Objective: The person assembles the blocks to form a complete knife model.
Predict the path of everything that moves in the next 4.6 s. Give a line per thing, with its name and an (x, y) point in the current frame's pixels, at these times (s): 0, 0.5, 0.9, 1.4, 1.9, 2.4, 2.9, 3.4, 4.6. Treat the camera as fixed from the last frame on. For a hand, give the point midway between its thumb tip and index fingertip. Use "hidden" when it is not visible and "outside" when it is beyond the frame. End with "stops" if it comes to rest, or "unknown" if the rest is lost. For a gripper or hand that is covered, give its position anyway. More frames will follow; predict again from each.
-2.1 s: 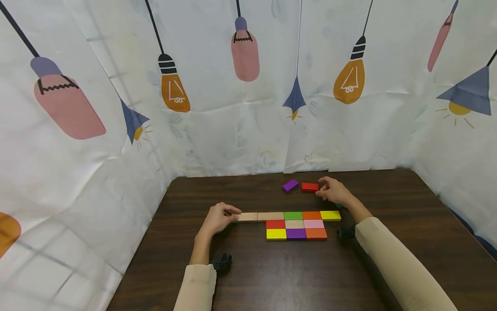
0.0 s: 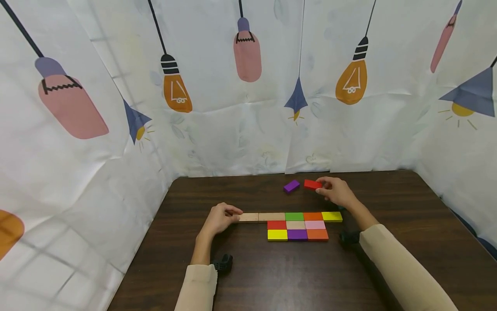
red rectangular block: (313, 184) (313, 202) (308, 223) (295, 243) (290, 246) (289, 249) (289, 248) (285, 247) (279, 245)
right hand: (310, 188) (311, 207) (305, 226) (293, 246) (287, 250) (287, 254) (287, 251) (284, 250) (277, 248)

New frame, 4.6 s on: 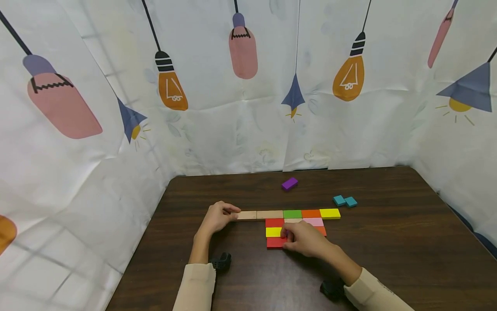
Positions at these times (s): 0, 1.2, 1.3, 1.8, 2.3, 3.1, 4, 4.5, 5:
right hand: (275, 246) (277, 242) (279, 237) (290, 207) (289, 183) (287, 182) (288, 188) stops

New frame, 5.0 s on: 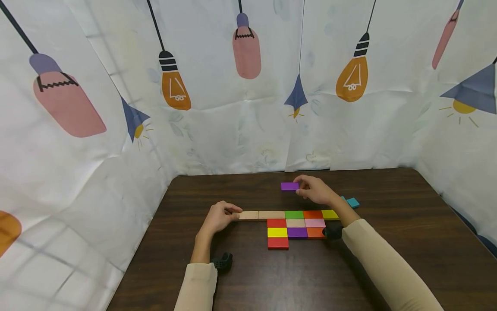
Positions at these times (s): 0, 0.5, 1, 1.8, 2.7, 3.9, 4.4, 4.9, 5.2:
purple rectangular block: (290, 186) (295, 201) (303, 221) (303, 238) (302, 244) (302, 246) (300, 244) stops
right hand: (288, 190) (294, 205) (302, 224) (302, 241) (301, 248) (302, 249) (299, 247) stops

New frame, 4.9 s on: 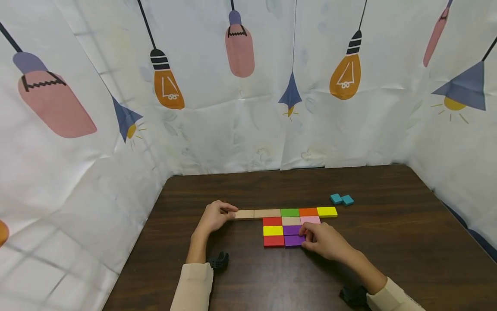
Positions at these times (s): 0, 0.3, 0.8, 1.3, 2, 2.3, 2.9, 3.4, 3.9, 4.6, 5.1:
small teal square block: (347, 200) (347, 200) (347, 200) (347, 200) (347, 200) (347, 200) (346, 202) (349, 207) (350, 213) (336, 224) (322, 237)
right hand: (294, 245) (294, 244) (294, 244) (314, 220) (344, 201) (344, 199) (343, 204) (347, 209) (348, 216) (333, 228) (318, 239)

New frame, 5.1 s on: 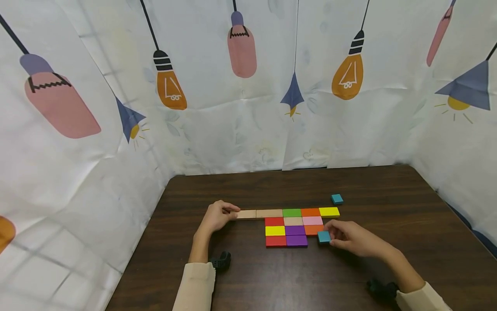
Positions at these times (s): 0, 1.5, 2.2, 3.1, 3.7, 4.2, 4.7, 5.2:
small teal square block: (324, 237) (316, 242) stops
right hand: (320, 240) (313, 245) (311, 244) (309, 245) (314, 237) (334, 212) (335, 199) (334, 201)

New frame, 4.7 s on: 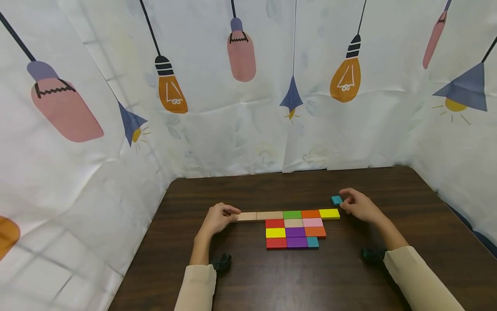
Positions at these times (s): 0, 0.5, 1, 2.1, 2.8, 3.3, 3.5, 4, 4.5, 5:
small teal square block: (337, 200) (336, 201) (341, 202) (337, 220) (331, 225) (330, 225) (330, 224) stops
right hand: (335, 200) (334, 203) (339, 205) (335, 224) (329, 228) (328, 227) stops

